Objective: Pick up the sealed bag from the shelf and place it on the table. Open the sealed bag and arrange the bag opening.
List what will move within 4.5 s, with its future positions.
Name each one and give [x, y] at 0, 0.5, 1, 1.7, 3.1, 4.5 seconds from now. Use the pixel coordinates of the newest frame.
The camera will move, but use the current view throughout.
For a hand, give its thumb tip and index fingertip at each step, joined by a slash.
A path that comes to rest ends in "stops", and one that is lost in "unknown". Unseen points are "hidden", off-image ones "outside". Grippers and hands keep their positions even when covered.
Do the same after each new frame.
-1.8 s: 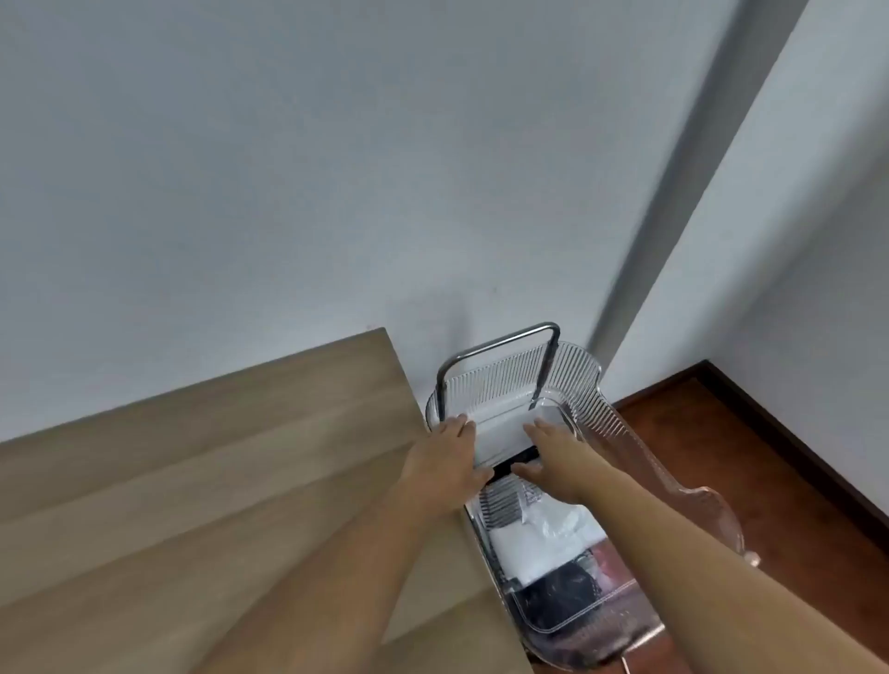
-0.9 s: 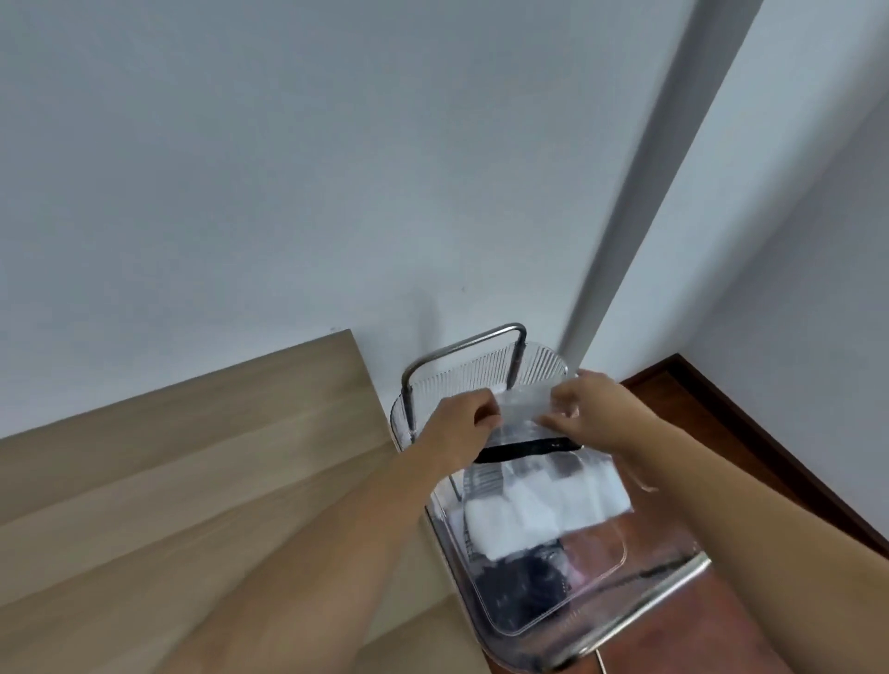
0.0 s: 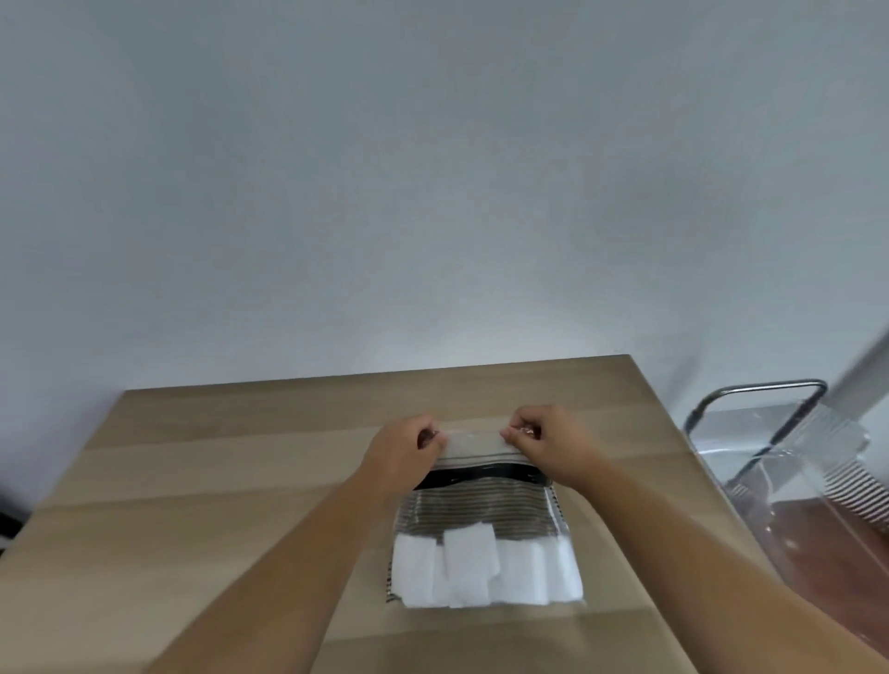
clear zip bag with black stripes and white pads inside: [483, 517] [411, 552] [421, 565] [459, 558] [521, 538] [539, 550]
left hand: [444, 431]/[431, 448] [405, 518]/[397, 471] [408, 468]/[411, 476] [440, 455]/[442, 481] [470, 428]/[471, 458] [489, 427]/[487, 447]
right hand: [502, 432]/[510, 445] [430, 457]/[434, 472] [448, 498]/[458, 475] [463, 454]/[469, 473] [527, 434]/[520, 429] [545, 413]/[548, 443]

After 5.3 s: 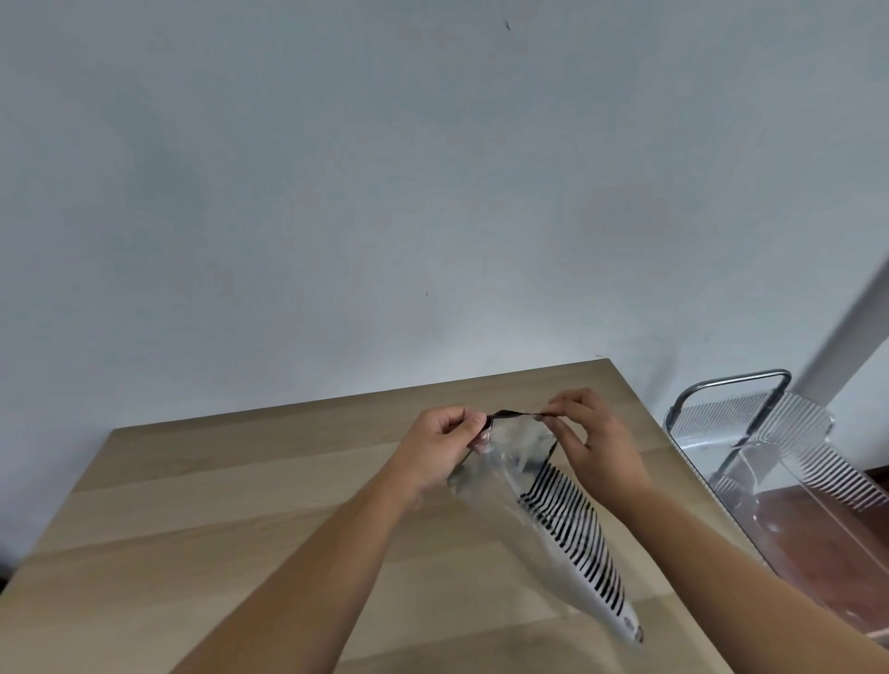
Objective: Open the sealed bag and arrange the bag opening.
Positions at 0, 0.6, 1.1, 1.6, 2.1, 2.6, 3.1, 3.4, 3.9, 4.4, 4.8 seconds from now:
clear zip bag with black stripes and white pads inside: [545, 517] [524, 523] [523, 522] [500, 514] [490, 536] [513, 522] [508, 520] [495, 540] [513, 540] [510, 527] [512, 516]
left hand: [483, 412]/[490, 440] [500, 422]/[507, 435] [466, 407]/[476, 424] [454, 421]/[463, 436] [485, 420]/[488, 440] [464, 410]/[468, 426] [478, 429]/[481, 442] [474, 424]/[480, 443] [450, 435]/[450, 461] [457, 417]/[462, 433] [440, 414]/[445, 435]
right hand: [547, 421]/[538, 419] [526, 418]/[523, 426] [541, 435]/[545, 409] [522, 412]/[518, 423] [501, 445]/[504, 436] [523, 413]/[512, 399] [500, 416]/[502, 442] [502, 446]/[502, 444] [507, 411]/[523, 446] [509, 437]/[511, 438] [527, 397]/[536, 427]

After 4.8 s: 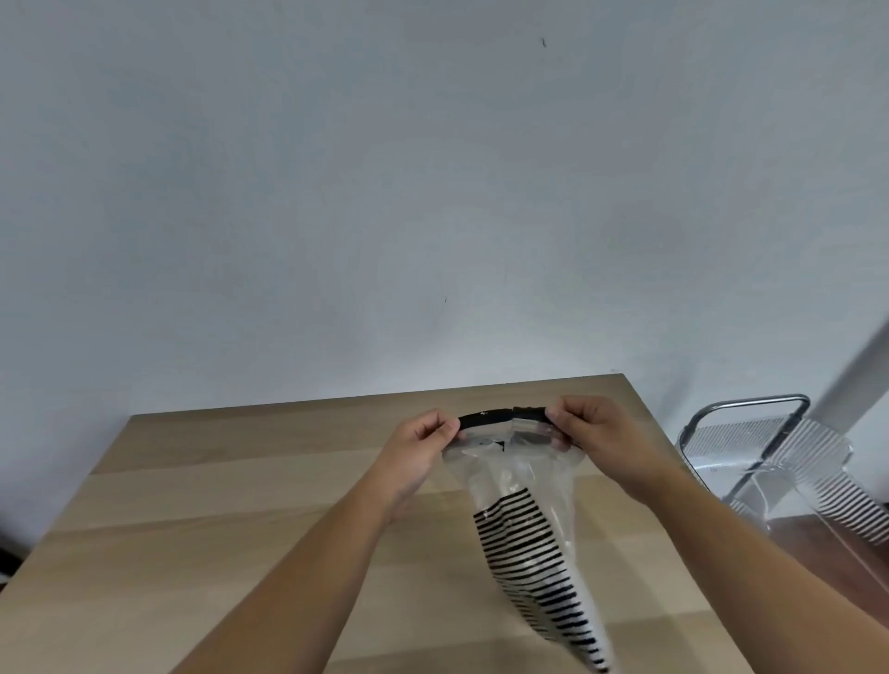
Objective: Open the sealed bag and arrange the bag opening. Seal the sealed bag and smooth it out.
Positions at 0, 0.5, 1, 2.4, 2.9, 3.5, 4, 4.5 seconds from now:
clear zip bag with black stripes and white pads inside: [526, 525] [514, 486] [514, 488] [497, 456] [486, 454] [506, 463] [553, 490] [518, 493]
left hand: [458, 419]/[463, 440] [500, 445]/[498, 438] [482, 454]/[486, 455] [507, 463]/[501, 465] [456, 416]/[455, 425] [508, 441]/[494, 439] [499, 443]/[502, 447] [455, 458]/[440, 461]
right hand: [546, 408]/[554, 437] [563, 383]/[551, 406] [567, 364]/[557, 388] [527, 396]/[517, 409] [525, 435]/[518, 404] [525, 380]/[526, 411] [511, 376]/[523, 400] [539, 416]/[550, 423]

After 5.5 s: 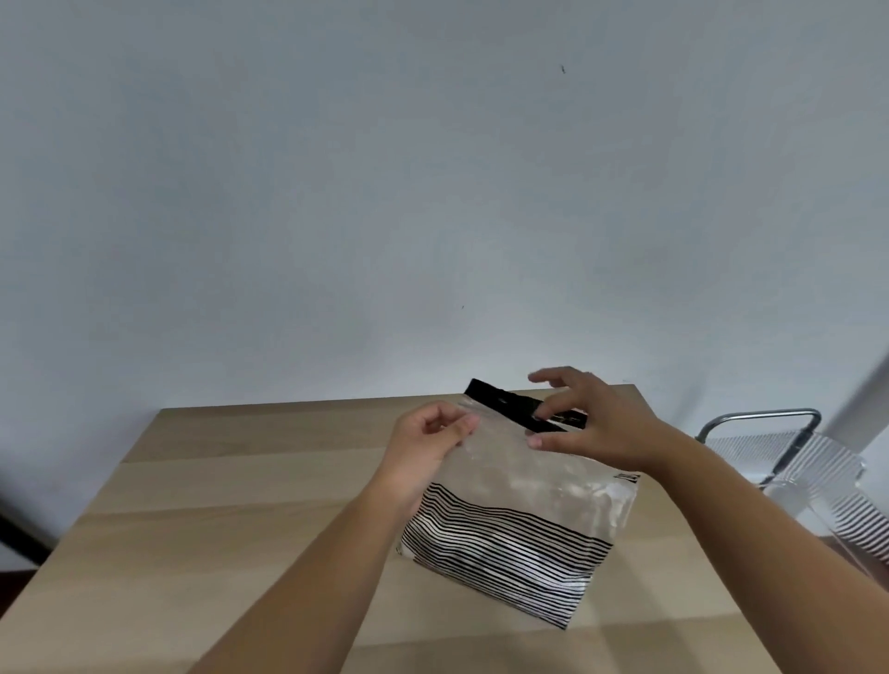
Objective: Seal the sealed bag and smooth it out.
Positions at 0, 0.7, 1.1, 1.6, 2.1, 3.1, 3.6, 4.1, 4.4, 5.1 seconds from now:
clear zip bag with black stripes and white pads inside: [520, 504] [522, 499] [524, 504] [525, 506] [522, 504] [503, 487] [491, 480] [484, 482] [480, 483] [479, 472]
left hand: [479, 423]/[477, 424] [470, 407]/[475, 404] [483, 405]/[486, 408] [490, 405]/[494, 407] [483, 404]/[483, 412] [463, 397]/[464, 411] [446, 393]/[449, 408] [423, 392]/[421, 408] [413, 396]/[411, 410] [432, 391]/[440, 396]
right hand: [525, 444]/[529, 430] [503, 423]/[517, 427] [498, 411]/[497, 419] [496, 410]/[498, 421] [499, 421]/[513, 433] [509, 433]/[536, 434] [516, 437]/[550, 433] [531, 444]/[553, 443] [540, 444]/[578, 442] [535, 409]/[529, 399]

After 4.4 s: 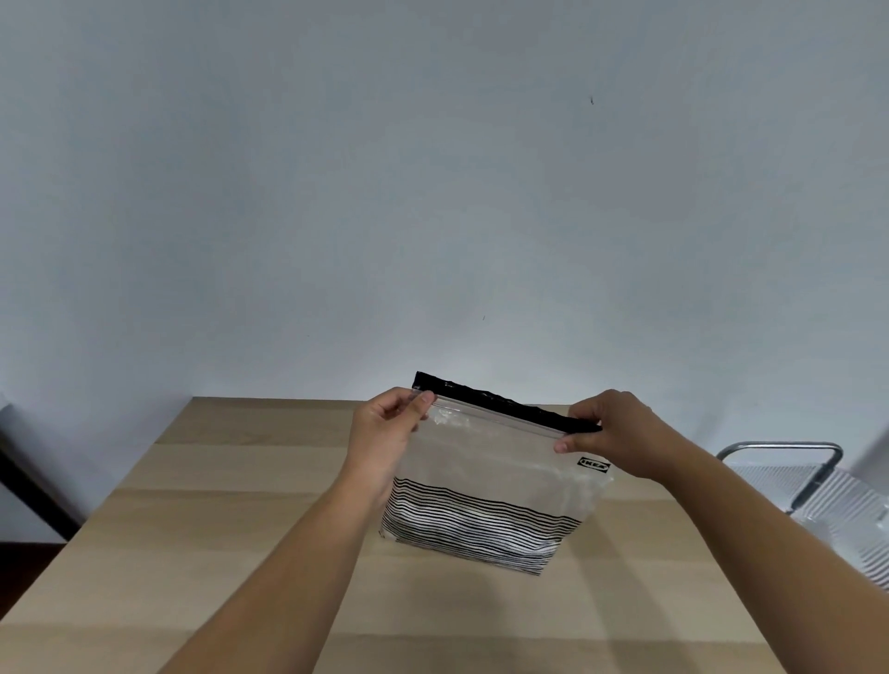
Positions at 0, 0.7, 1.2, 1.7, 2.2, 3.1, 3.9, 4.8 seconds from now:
clear zip bag with black stripes and white pads inside: [492, 481] [491, 469] [494, 479] [482, 482] [507, 488] [517, 486] [495, 495] [480, 541]
left hand: [433, 394]/[431, 407] [451, 390]/[458, 395] [457, 392]/[457, 395] [421, 398]/[422, 392] [481, 397]/[479, 400] [483, 398]/[480, 402] [410, 408]/[410, 409] [413, 540]/[411, 536]
right hand: [551, 449]/[588, 449] [548, 413]/[543, 405] [536, 437]/[552, 434] [568, 455]/[572, 429] [506, 428]/[509, 414] [515, 421]/[517, 401] [577, 454]/[591, 452] [547, 542]/[547, 550]

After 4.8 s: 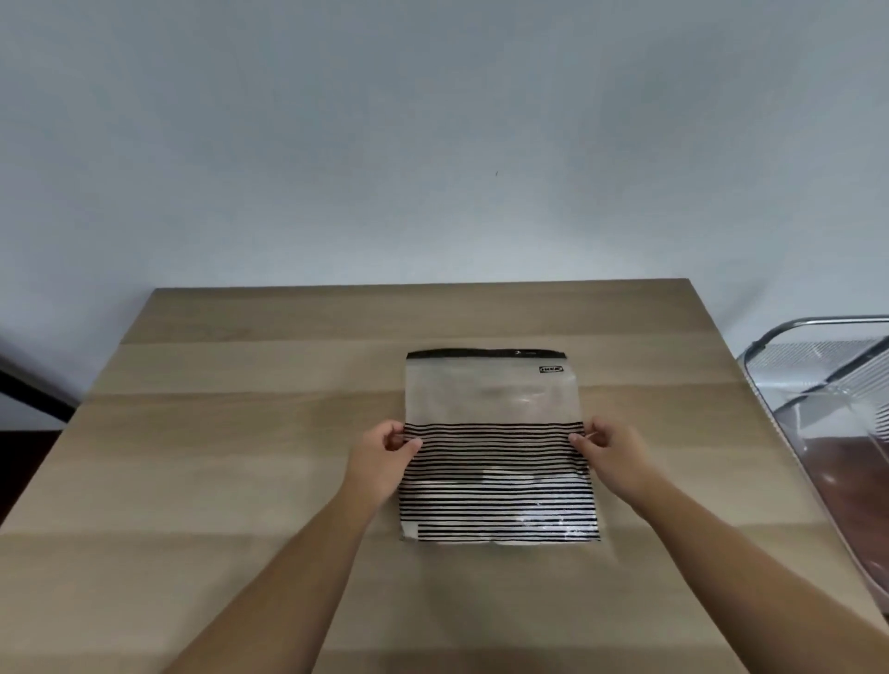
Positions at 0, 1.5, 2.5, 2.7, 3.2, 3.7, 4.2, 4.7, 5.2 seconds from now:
clear zip bag with black stripes and white pads inside: [495, 442] [490, 463] stops
left hand: [420, 442]/[418, 439] [461, 430]/[448, 392] [470, 520]/[458, 469] [468, 518]/[458, 470] [421, 500]/[403, 444] [468, 436]/[456, 398] [449, 434]/[432, 394] [401, 410]/[382, 377] [464, 408]/[452, 373]
right hand: [569, 438]/[570, 449] [503, 430]/[512, 390] [488, 509]/[485, 463] [489, 509]/[486, 465] [577, 477]/[582, 433] [484, 431]/[487, 396] [518, 432]/[527, 393] [576, 405]/[586, 377] [477, 409]/[481, 374]

